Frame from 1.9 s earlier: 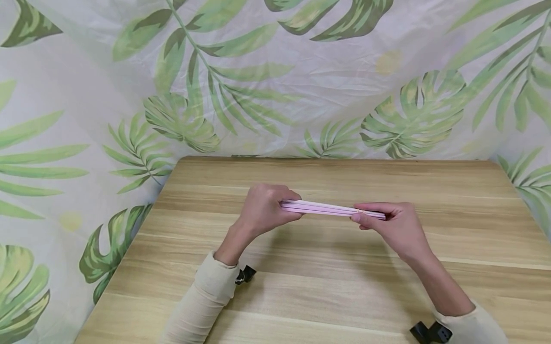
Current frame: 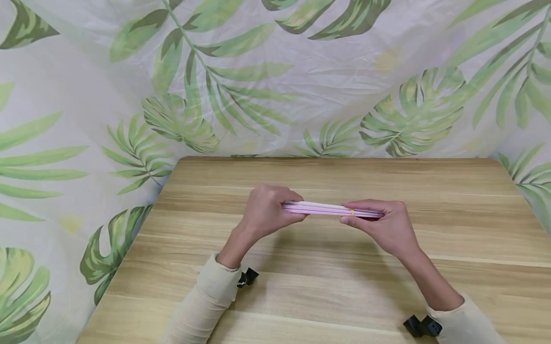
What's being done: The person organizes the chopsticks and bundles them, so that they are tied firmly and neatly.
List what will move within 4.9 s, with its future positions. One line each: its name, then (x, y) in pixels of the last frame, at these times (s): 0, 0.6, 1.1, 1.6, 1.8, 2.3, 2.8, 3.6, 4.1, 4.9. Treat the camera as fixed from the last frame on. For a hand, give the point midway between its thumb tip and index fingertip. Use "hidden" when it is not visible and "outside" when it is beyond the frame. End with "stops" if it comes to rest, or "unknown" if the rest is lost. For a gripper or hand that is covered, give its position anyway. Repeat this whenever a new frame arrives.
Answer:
yellow rubber band: (352, 211) (351, 204) (349, 204) (344, 205) (344, 203) (341, 201) (344, 205) stops
left hand: (293, 208) (291, 204) (291, 204) (293, 204) (292, 203) (291, 203) (298, 205) (303, 208) stops
right hand: (334, 211) (344, 206) (339, 206) (330, 206) (331, 205) (335, 203) (332, 206) (337, 209) stops

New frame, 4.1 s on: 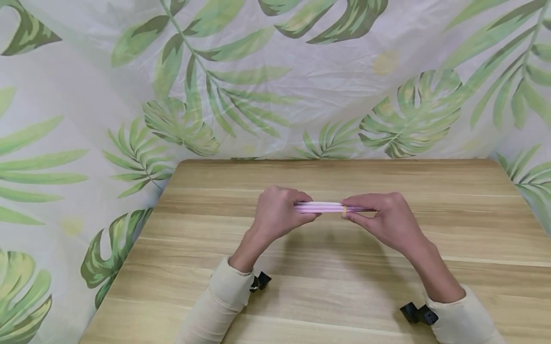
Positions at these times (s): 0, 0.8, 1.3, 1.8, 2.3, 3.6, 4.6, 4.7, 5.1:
yellow rubber band: (344, 209) (344, 209) (343, 213) (343, 215) (337, 211) (332, 207) (328, 209) (327, 211) (325, 216)
left hand: (304, 210) (305, 210) (308, 212) (310, 214) (306, 212) (294, 210) (288, 210) stops
right hand: (333, 211) (335, 212) (328, 213) (326, 217) (337, 214) (356, 209) (350, 212) (348, 213) (345, 216)

